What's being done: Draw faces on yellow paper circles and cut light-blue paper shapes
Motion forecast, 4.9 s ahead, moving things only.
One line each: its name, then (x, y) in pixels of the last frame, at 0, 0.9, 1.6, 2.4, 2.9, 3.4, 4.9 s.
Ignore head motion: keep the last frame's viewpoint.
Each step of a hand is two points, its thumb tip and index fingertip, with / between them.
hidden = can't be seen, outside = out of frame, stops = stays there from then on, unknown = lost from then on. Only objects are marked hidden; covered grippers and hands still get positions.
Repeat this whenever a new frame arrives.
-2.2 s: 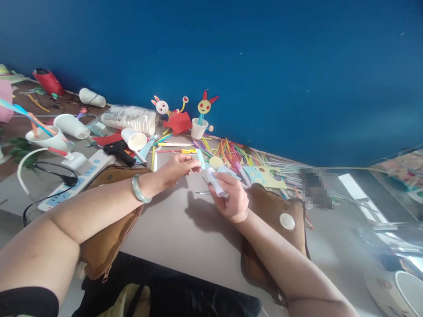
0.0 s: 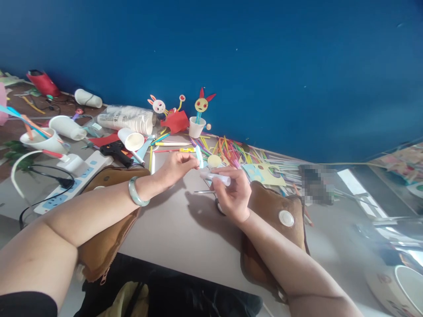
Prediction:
white glue stick: (217, 178) (207, 169) (201, 164) (202, 165) (202, 165) (202, 164) (214, 168)
small light-blue paper cutout: (200, 158) (213, 174) (209, 165) (211, 168) (211, 166) (209, 165) (198, 151)
left hand: (199, 161)/(199, 168) (212, 181)/(211, 188) (210, 171)/(207, 181) (211, 175)/(208, 185) (210, 172)/(207, 183) (210, 170)/(206, 180) (197, 155)/(197, 162)
right hand: (215, 178)/(221, 177) (213, 167)/(207, 174) (205, 177)/(205, 178) (208, 180)/(200, 186) (205, 178)/(202, 183) (205, 179)/(204, 182) (218, 169)/(207, 172)

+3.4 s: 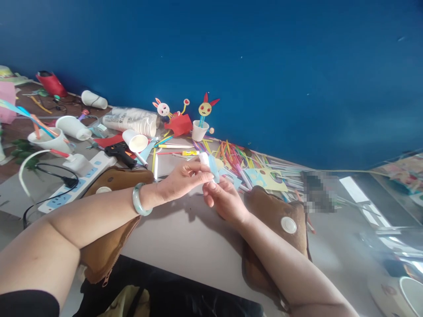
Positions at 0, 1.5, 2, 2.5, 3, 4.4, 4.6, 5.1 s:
white glue stick: (206, 167) (218, 171) (214, 174) (214, 175) (219, 172) (219, 172) (221, 169) (207, 172)
small light-blue paper cutout: (213, 169) (202, 155) (203, 158) (202, 157) (202, 157) (200, 155) (210, 164) (218, 183)
left hand: (214, 174)/(209, 184) (200, 159)/(200, 165) (204, 162)/(204, 168) (207, 162)/(204, 170) (203, 161)/(200, 167) (202, 158)/(199, 166) (211, 169)/(211, 177) (215, 189)/(213, 193)
right hand: (209, 182)/(207, 186) (222, 173)/(211, 176) (217, 175)/(212, 183) (213, 179)/(213, 181) (217, 176)/(219, 175) (217, 177)/(216, 176) (225, 172)/(217, 179) (232, 166)/(228, 173)

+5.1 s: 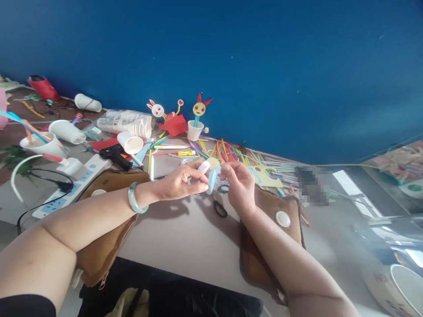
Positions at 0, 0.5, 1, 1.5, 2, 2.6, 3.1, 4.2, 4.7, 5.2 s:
white glue stick: (202, 171) (205, 181) (205, 181) (205, 181) (206, 182) stops
small light-blue paper cutout: (212, 181) (212, 200) (211, 200) (211, 200) (210, 201) (210, 202) stops
left hand: (209, 187)/(207, 191) (207, 204)/(204, 209) (207, 204)/(206, 209) (207, 205)/(205, 210) (206, 206)/(205, 212) (206, 207)/(205, 212) (208, 209)/(205, 215) (205, 210)/(199, 216) stops
right hand: (225, 164)/(222, 171) (216, 176)/(214, 176) (215, 177)/(217, 181) (220, 173)/(218, 180) (218, 177)/(218, 182) (214, 180)/(213, 180) (225, 176)/(222, 182) (228, 173)/(225, 183) (219, 179)/(218, 176) (221, 175)/(220, 184)

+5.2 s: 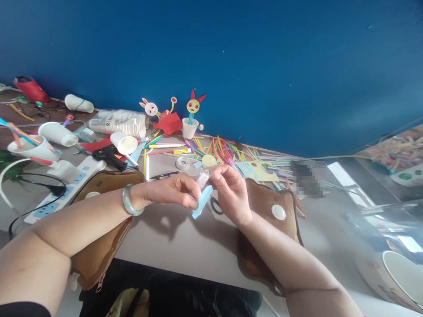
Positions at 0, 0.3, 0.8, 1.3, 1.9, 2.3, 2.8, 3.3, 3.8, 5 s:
white glue stick: (202, 181) (201, 180) (201, 180) (201, 181) (200, 176) (185, 158) (182, 157) (182, 156) (199, 173) (207, 174)
small light-blue paper cutout: (203, 202) (203, 200) (204, 201) (206, 203) (203, 194) (195, 160) (193, 157) (193, 156) (204, 186) (193, 158)
left hand: (200, 207)/(194, 211) (200, 206)/(195, 213) (200, 206)/(199, 213) (201, 209)/(200, 214) (200, 199)/(199, 205) (194, 164)/(187, 171) (192, 161)/(183, 169) (192, 162)/(185, 170) (199, 191)/(197, 197) (196, 161)/(197, 170)
right hand: (214, 171)/(215, 181) (232, 164)/(228, 183) (209, 177)/(209, 178) (211, 176)/(210, 181) (225, 163)/(221, 182) (200, 175)/(207, 174) (194, 190)/(200, 207) (190, 192)/(193, 190) (205, 176)/(190, 169) (203, 177)/(205, 171)

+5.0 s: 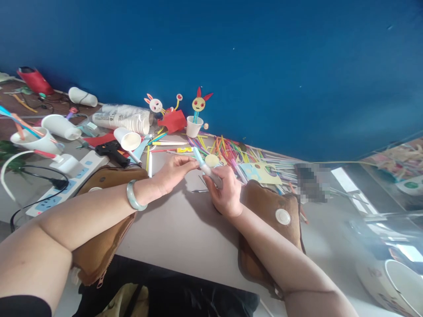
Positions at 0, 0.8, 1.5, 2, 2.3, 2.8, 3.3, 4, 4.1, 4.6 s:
left hand: (201, 161)/(201, 170) (199, 162)/(198, 170) (199, 163)/(195, 172) (198, 162)/(192, 171) (197, 161)/(193, 169) (199, 162)/(193, 171) (200, 163)/(192, 172) (197, 159)/(194, 166) (198, 161)/(195, 168) (198, 164)/(195, 171)
right hand: (207, 177)/(210, 171) (208, 177)/(212, 172) (208, 176)/(208, 172) (208, 175)/(210, 172) (209, 173)/(212, 169) (208, 175)/(208, 172) (209, 176)/(207, 173) (202, 182)/(202, 176) (207, 178)/(208, 172) (205, 178)/(203, 174)

